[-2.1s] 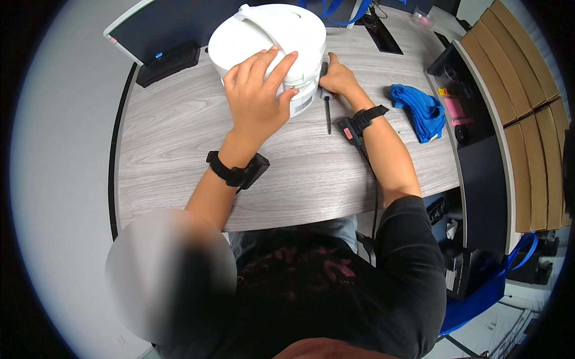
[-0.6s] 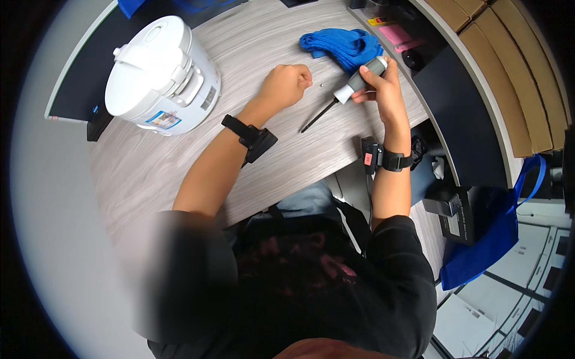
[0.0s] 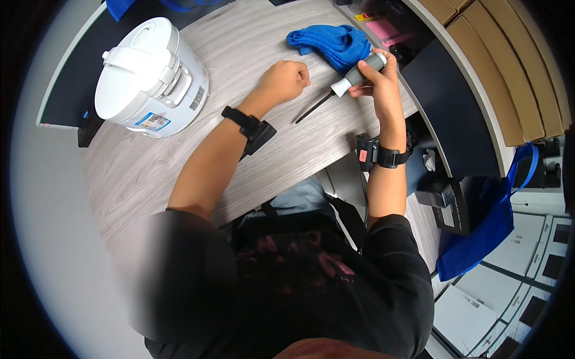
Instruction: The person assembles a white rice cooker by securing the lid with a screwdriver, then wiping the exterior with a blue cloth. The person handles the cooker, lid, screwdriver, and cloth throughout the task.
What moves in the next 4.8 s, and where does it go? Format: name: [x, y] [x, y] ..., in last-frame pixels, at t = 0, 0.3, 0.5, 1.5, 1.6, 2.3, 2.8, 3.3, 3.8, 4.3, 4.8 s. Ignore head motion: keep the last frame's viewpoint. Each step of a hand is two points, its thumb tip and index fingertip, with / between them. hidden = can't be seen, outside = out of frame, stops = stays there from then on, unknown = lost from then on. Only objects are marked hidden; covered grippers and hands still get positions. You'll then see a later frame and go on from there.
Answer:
gray-handled screwdriver: [346, 83] [310, 67] [285, 57] [262, 70] [262, 70] [257, 74] [265, 65] [273, 51] [285, 29] [275, 34] [270, 33]
small silver screw: [269, 91] [243, 99] [225, 105] [215, 117] [214, 117] [207, 121] [203, 110] [206, 79] [210, 48] [204, 52] hidden
left hand: [307, 83]/[303, 81] [248, 98]/[248, 97] [220, 112]/[223, 108] [214, 119]/[215, 112] [214, 119]/[215, 112] [207, 122]/[211, 112] [203, 120]/[190, 97] [154, 104]/[137, 88] [178, 85]/[157, 69] stops
right hand: [360, 60]/[372, 53] [326, 40]/[335, 32] [300, 29]/[311, 22] [276, 42]/[285, 35] [276, 42]/[284, 34] [279, 50]/[279, 39] [290, 40]/[291, 34] [307, 31]/[307, 26] [321, 17]/[326, 13] [310, 23]/[317, 18] [312, 24]/[313, 7]

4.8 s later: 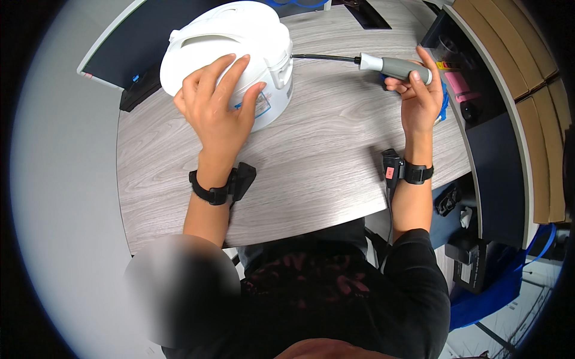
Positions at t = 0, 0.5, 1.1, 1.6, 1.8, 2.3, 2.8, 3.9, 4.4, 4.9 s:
right hand: [414, 68]/[414, 50] [419, 70]/[420, 47] [406, 76]/[412, 52] [413, 79]/[419, 49] [413, 74]/[425, 47] [409, 74]/[418, 51] [407, 76]/[416, 52] [413, 75]/[426, 47] [408, 76]/[422, 48] [406, 80]/[407, 59]

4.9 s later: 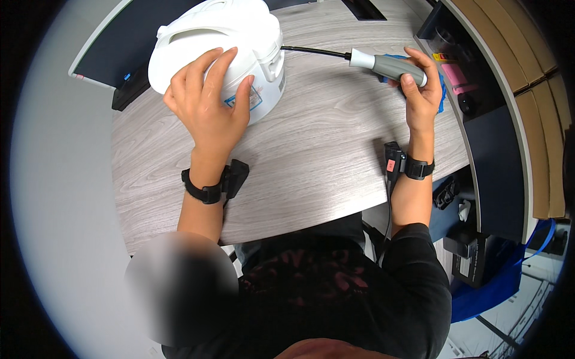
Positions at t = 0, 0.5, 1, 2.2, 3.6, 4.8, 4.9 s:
white rice cooker: [218, 57] [217, 57] [217, 58] [230, 66] [226, 64] stops
gray-handled screwdriver: [361, 59] [359, 61] [368, 63] [305, 69] [300, 75] stops
blue cloth: [420, 84] [420, 84] [420, 84] [420, 84] [432, 94] [367, 148] [320, 147]
left hand: [252, 77]/[237, 51] [253, 77]/[238, 51] [252, 80]/[235, 52] [240, 97]/[219, 80] [349, 137]/[347, 130] [350, 157]/[336, 90] [331, 157]/[322, 96]
right hand: [403, 71]/[404, 50] [404, 72]/[399, 61] [411, 68]/[405, 59] [322, 73]/[327, 72] [387, 76]/[387, 59] [339, 106]/[349, 46] [332, 99]/[330, 38]

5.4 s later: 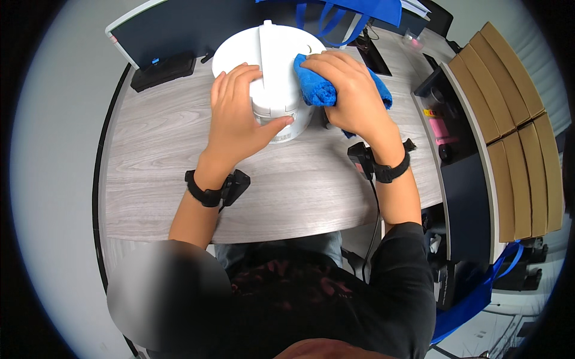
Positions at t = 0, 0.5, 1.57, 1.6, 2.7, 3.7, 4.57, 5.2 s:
blue cloth: [334, 88] [332, 83] [321, 54] [321, 51] [321, 44] [356, 83] [363, 80] [361, 81]
left hand: [288, 118]/[264, 72] [295, 119]/[272, 67] [286, 137]/[270, 87] [286, 137]/[270, 87] [286, 138]/[269, 85] [283, 137]/[265, 86] [286, 140]/[268, 84] [288, 135]/[272, 84]
right hand: [327, 94]/[304, 67] [323, 94]/[296, 77] [305, 56]/[286, 43] [305, 53]/[287, 41] [309, 43]/[287, 33] [342, 88]/[327, 75] [357, 84]/[327, 73] [352, 91]/[322, 76]

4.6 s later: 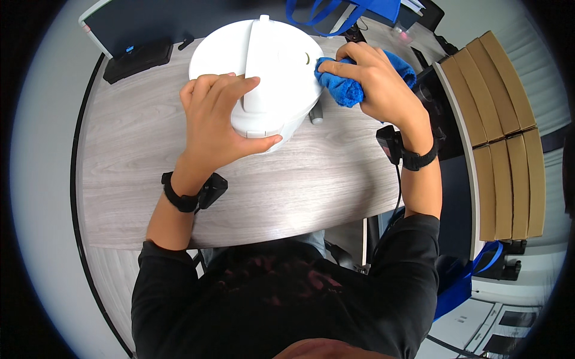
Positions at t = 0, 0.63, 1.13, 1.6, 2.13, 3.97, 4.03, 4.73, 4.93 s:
blue cloth: [359, 79] [358, 81] [336, 59] [352, 71] [329, 42] [352, 45] [349, 44] [339, 76] [334, 66]
right hand: [352, 83]/[322, 69] [347, 90]/[316, 73] [319, 65]/[288, 62] [333, 78]/[311, 69] [298, 52]/[280, 48] [337, 37]/[311, 22] [335, 35]/[309, 17] [331, 83]/[302, 70] [325, 68]/[297, 54]

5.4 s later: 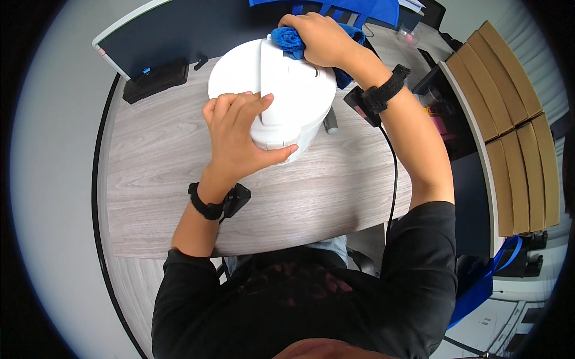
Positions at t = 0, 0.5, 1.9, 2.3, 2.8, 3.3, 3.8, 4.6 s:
blue cloth: [314, 43] [327, 56] [338, 98] [343, 105] [343, 96] [346, 125] [364, 112] [354, 96]
right hand: [303, 44]/[281, 29] [318, 58]/[287, 46] [316, 110]/[297, 106] [316, 117]/[297, 108] [311, 106]/[297, 99] [319, 136]/[297, 120] [351, 120]/[332, 95] [352, 97]/[333, 75]

